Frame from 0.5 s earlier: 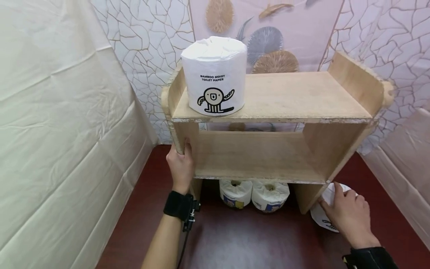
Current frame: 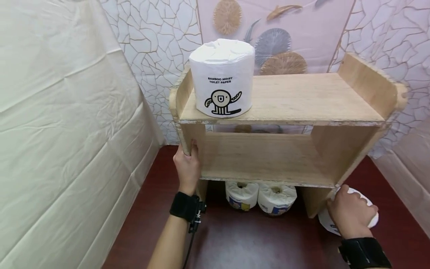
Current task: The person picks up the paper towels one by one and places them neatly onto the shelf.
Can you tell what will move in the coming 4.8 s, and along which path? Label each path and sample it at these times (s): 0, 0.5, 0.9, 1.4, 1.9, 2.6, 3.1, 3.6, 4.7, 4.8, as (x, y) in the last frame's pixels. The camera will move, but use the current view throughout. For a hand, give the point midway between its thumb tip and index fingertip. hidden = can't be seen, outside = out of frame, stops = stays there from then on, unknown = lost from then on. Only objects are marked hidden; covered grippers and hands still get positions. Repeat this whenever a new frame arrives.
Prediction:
white wrapped toilet paper roll with cartoon logo: (347, 211) (348, 212) (348, 213) (354, 217) (360, 220) (366, 225) (366, 224) (372, 223) (363, 211) (363, 209)
right hand: (341, 196) (341, 198) (340, 198) (344, 200) (350, 202) (357, 204) (357, 200) (361, 196) (356, 179) (357, 177)

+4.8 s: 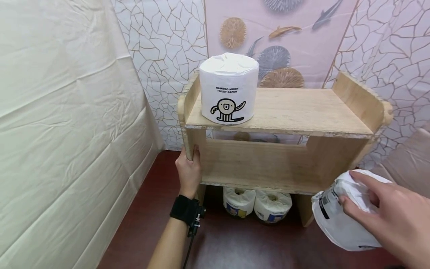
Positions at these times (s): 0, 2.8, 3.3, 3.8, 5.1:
white wrapped toilet paper roll with cartoon logo: (353, 211) (333, 97) (311, 91) (311, 89) (315, 89)
right hand: (348, 183) (335, 91) (320, 78) (318, 77) (347, 74)

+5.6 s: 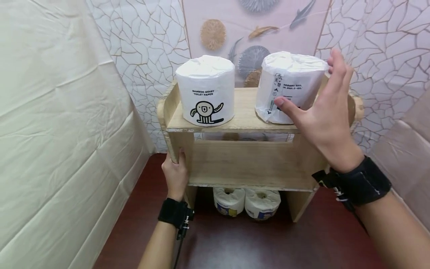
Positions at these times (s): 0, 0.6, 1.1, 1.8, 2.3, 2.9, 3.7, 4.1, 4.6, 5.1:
right hand: (307, 75) (303, 80) (298, 80) (300, 78) (296, 78) (301, 78) (301, 83) (312, 71) (320, 71) (300, 80)

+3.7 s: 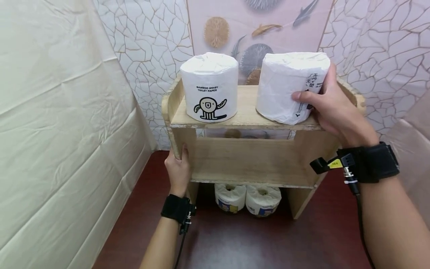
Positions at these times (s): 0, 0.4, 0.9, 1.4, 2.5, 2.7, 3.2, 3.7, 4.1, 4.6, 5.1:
white wrapped toilet paper roll with cartoon logo: (291, 88) (291, 88) (291, 89) (291, 89) (291, 88) (291, 88) (291, 87) (297, 85) stops
right hand: (304, 80) (314, 68) (322, 69) (302, 78) (290, 78) (291, 78) (291, 78) (299, 78) (301, 78) (304, 78) (305, 78)

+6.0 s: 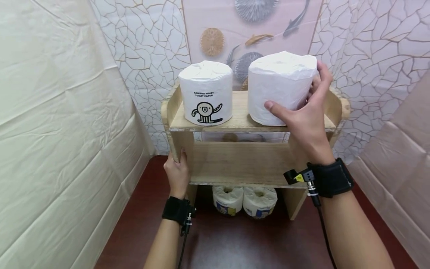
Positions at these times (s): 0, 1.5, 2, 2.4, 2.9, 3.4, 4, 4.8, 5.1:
right hand: (294, 82) (296, 82) (310, 77) (301, 82) (282, 84) (279, 84) stops

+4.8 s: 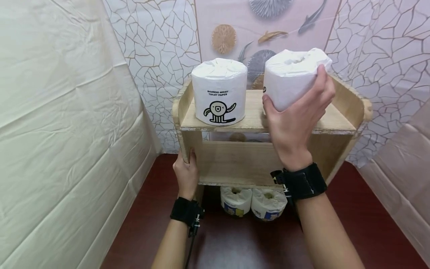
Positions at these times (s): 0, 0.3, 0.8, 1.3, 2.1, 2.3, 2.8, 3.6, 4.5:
right hand: (295, 81) (297, 81) (301, 83) (306, 82) (312, 86) (312, 86) (321, 83) (301, 89) (295, 88)

